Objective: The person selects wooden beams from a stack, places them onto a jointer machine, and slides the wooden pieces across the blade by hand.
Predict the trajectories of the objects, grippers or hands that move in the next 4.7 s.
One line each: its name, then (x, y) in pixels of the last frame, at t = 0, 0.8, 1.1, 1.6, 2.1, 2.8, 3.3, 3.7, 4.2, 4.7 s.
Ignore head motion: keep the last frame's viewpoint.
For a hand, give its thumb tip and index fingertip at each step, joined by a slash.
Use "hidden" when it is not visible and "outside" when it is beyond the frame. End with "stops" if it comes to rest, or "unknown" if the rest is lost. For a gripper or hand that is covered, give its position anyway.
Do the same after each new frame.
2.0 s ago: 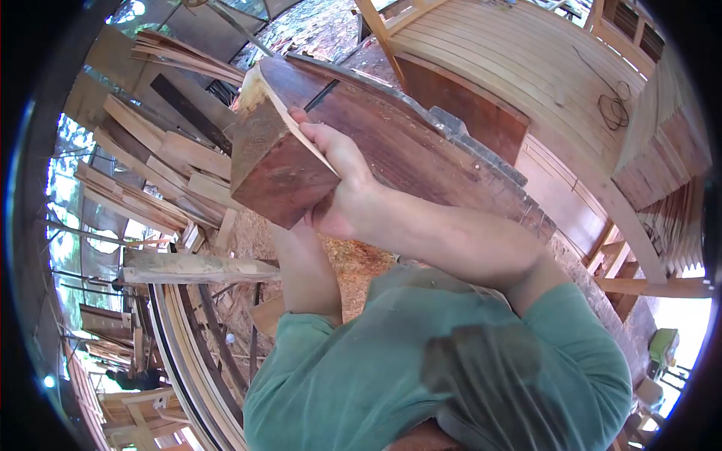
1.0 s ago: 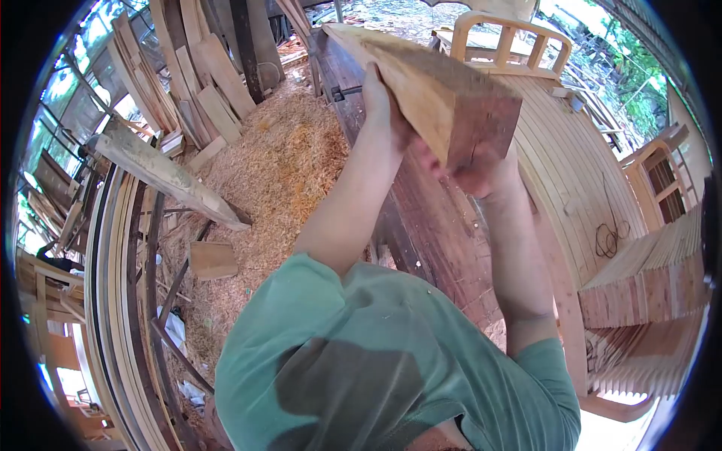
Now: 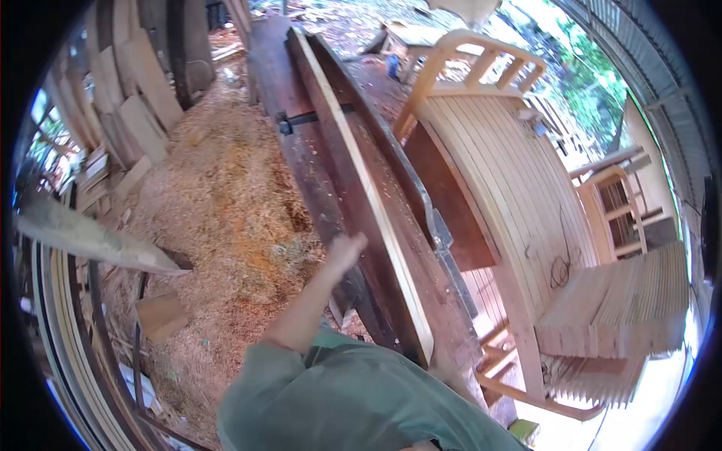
long reddish-brown wooden beam: (370, 220) (393, 286) (410, 328) (423, 347) (400, 322) (351, 294) (358, 296) (362, 297) (373, 301) (394, 310)
left hand: (363, 236)/(359, 252) (403, 287)/(413, 290) (400, 286)/(396, 285) (398, 306)/(389, 319) (396, 298)/(380, 302) (357, 144)/(355, 137) (366, 157)/(367, 150) (380, 168)/(376, 154) (403, 214)/(396, 197) (417, 232)/(401, 222)
right hand: (422, 366)/(439, 331) (434, 409)/(433, 402) (455, 404)/(455, 397) (482, 381)/(478, 387) (470, 364)/(473, 369) (432, 321)/(432, 325) stops

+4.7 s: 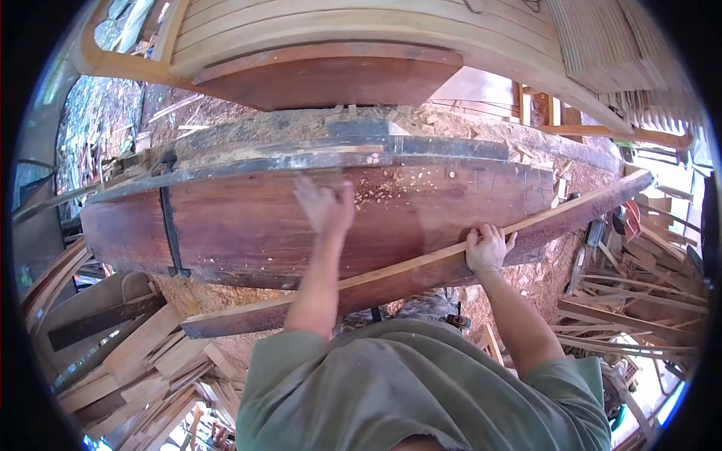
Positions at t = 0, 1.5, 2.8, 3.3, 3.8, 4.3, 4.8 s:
long reddish-brown wooden beam: (429, 271) (527, 237) (418, 194) (390, 174) (354, 171) (332, 172) (290, 174)
left hand: (347, 183)/(324, 191) (525, 173)/(523, 161) (271, 199)/(263, 209) (283, 177)/(274, 180) (271, 178)/(264, 182) (243, 178)/(237, 182) (214, 181)/(209, 183)
right hand: (476, 231)/(478, 230) (472, 249)/(476, 243) (604, 181)/(595, 195) (587, 199)/(595, 179) (588, 209)/(589, 188) (578, 208)/(579, 192) (561, 213)/(560, 188)

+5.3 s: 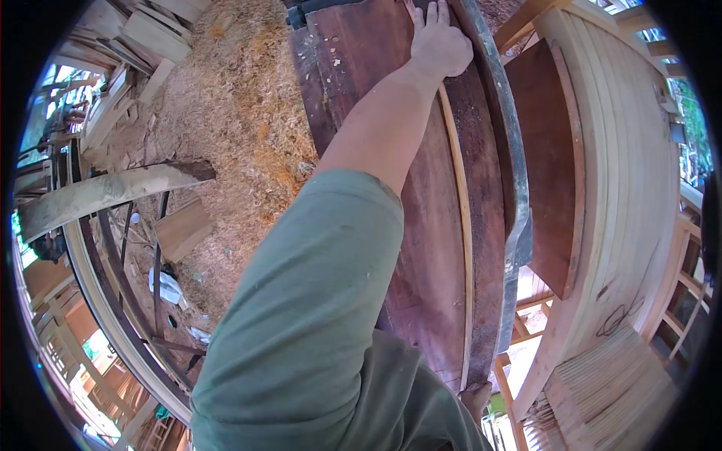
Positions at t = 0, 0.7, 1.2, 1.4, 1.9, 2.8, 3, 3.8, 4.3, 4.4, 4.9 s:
long reddish-brown wooden beam: (474, 130) (464, 82) (459, 56) (452, 45) (435, 13) outside outside outside outside outside outside
left hand: (466, 43)/(450, 31) (452, 10)/(441, 2) outside outside outside outside outside outside outside outside outside
right hand: (462, 393)/(484, 384) (465, 378)/(490, 372) (458, 366)/(497, 356) (461, 360)/(502, 350) (462, 324)/(500, 318) (453, 152)/(479, 120) (454, 137)/(465, 117) outside outside outside (443, 100)/(453, 77)

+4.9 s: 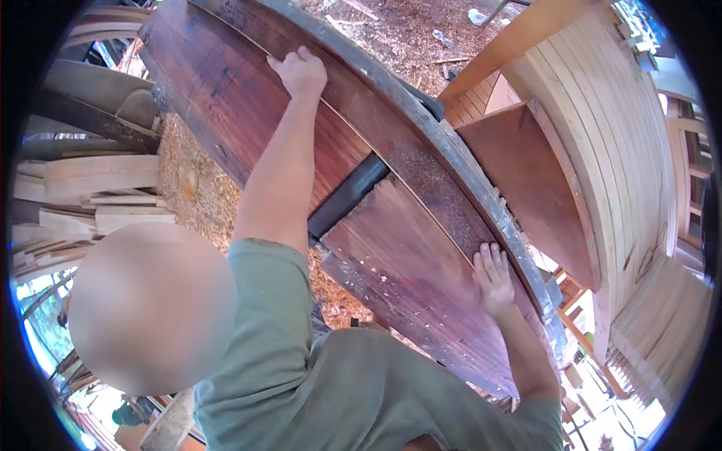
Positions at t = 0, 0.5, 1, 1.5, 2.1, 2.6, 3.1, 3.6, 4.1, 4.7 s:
long reddish-brown wooden beam: (395, 141) (362, 106) (328, 79) (297, 48) (347, 90) (386, 135) (384, 126) (336, 86) (317, 61) (372, 125)
left hand: (306, 48)/(298, 57) (263, 21)/(259, 23) (231, 3)/(228, 9) outside (291, 38)/(283, 49) (287, 40)/(286, 43) (291, 38)/(287, 43) (249, 17)/(249, 20) (222, 1)/(221, 6) (324, 57)/(307, 69)
right hand: (476, 274)/(478, 254) (435, 219)/(432, 196) (386, 166)/(383, 140) (333, 111)/(328, 86) (333, 105)/(331, 90) (471, 267)/(475, 246) (472, 262)/(471, 244) (428, 212)/(425, 191) (371, 142)/(365, 119) (349, 126)/(351, 105)

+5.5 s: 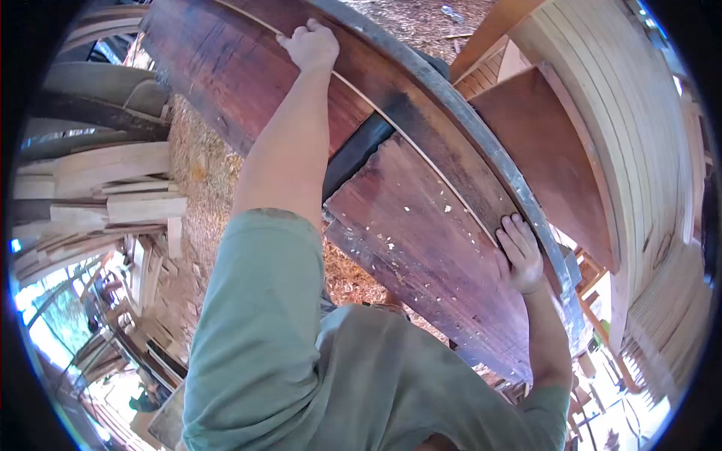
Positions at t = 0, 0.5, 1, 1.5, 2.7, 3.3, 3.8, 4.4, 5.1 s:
long reddish-brown wooden beam: (412, 124) (409, 114) (349, 62) (295, 23) (126, 103) (223, 341) (290, 417) (352, 420) (486, 408)
left hand: (314, 21)/(306, 29) (320, 24)/(307, 23) outside outside (250, 324)/(249, 325) (280, 337)/(282, 336) (312, 370)/(304, 367) (366, 368)/(367, 362) (441, 391)/(468, 367)
right hand: (499, 250)/(499, 232) (500, 246)/(502, 235) (426, 156)/(427, 141) (336, 74)/(335, 58) (228, 203)/(237, 164) (361, 381)/(327, 371) (391, 416)/(357, 418) (456, 428)/(438, 422) (528, 434)/(529, 419)

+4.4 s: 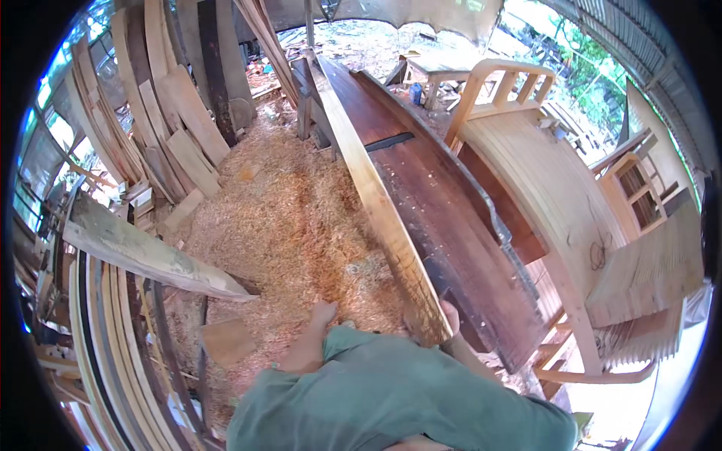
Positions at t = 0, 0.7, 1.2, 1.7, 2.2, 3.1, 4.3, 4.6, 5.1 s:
long reddish-brown wooden beam: (367, 186) (464, 266) (441, 232) (467, 266) (486, 270) (498, 262) (463, 208) (458, 198) (451, 187)
left hand: (336, 302)/(334, 309) (422, 226)/(438, 224) (484, 298)/(491, 302) (416, 174)/(415, 184) (463, 190)/(449, 196) (474, 202)/(464, 200) (450, 168)/(441, 168) (447, 164)/(438, 164) (436, 152)/(428, 149)
right hand: (442, 301)/(420, 300) (537, 395)/(528, 387) (461, 256)/(476, 239) (490, 323)/(496, 304) (523, 390)/(537, 370) (545, 374)/(558, 357) (536, 346)/(545, 328) (534, 341)/(545, 323) (529, 325)/(541, 308)

